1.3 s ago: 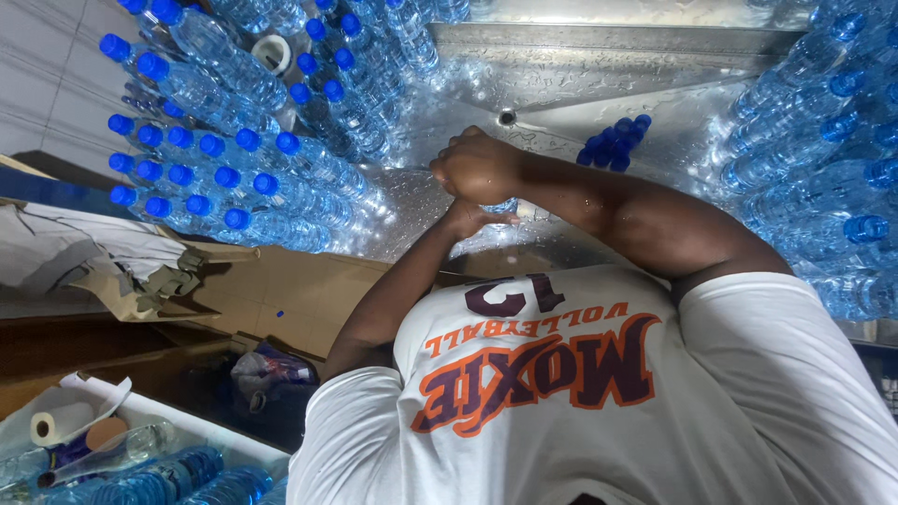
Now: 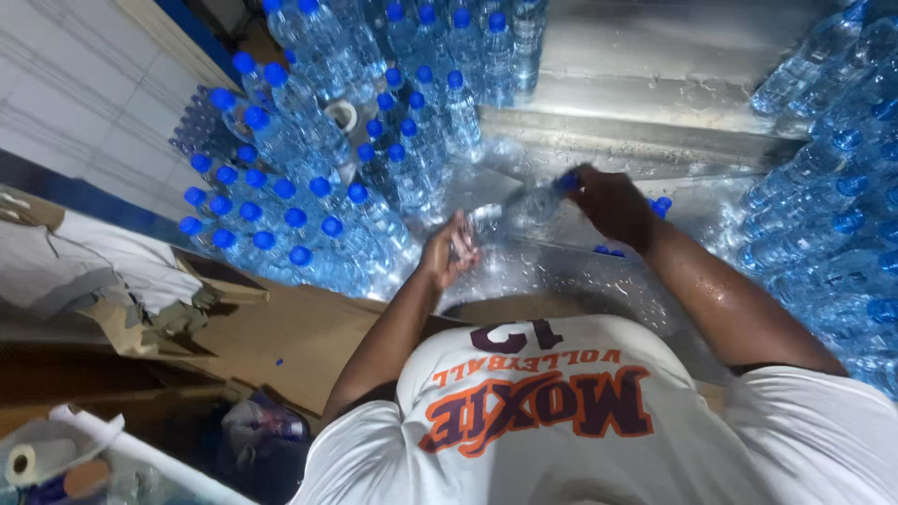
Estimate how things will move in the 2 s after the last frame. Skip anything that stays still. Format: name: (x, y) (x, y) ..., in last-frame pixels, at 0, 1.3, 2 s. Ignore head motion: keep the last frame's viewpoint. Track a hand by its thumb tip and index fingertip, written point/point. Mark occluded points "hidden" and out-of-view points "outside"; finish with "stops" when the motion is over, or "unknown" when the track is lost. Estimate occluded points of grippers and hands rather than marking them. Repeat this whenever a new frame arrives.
clear water bottle with blue cap: (522, 208) (490, 126) (490, 126)
left hand: (459, 218)/(470, 227) (485, 243)/(474, 198) (568, 259)/(570, 219)
right hand: (569, 200)/(569, 179) (542, 146)/(551, 129) (796, 270)/(791, 271)

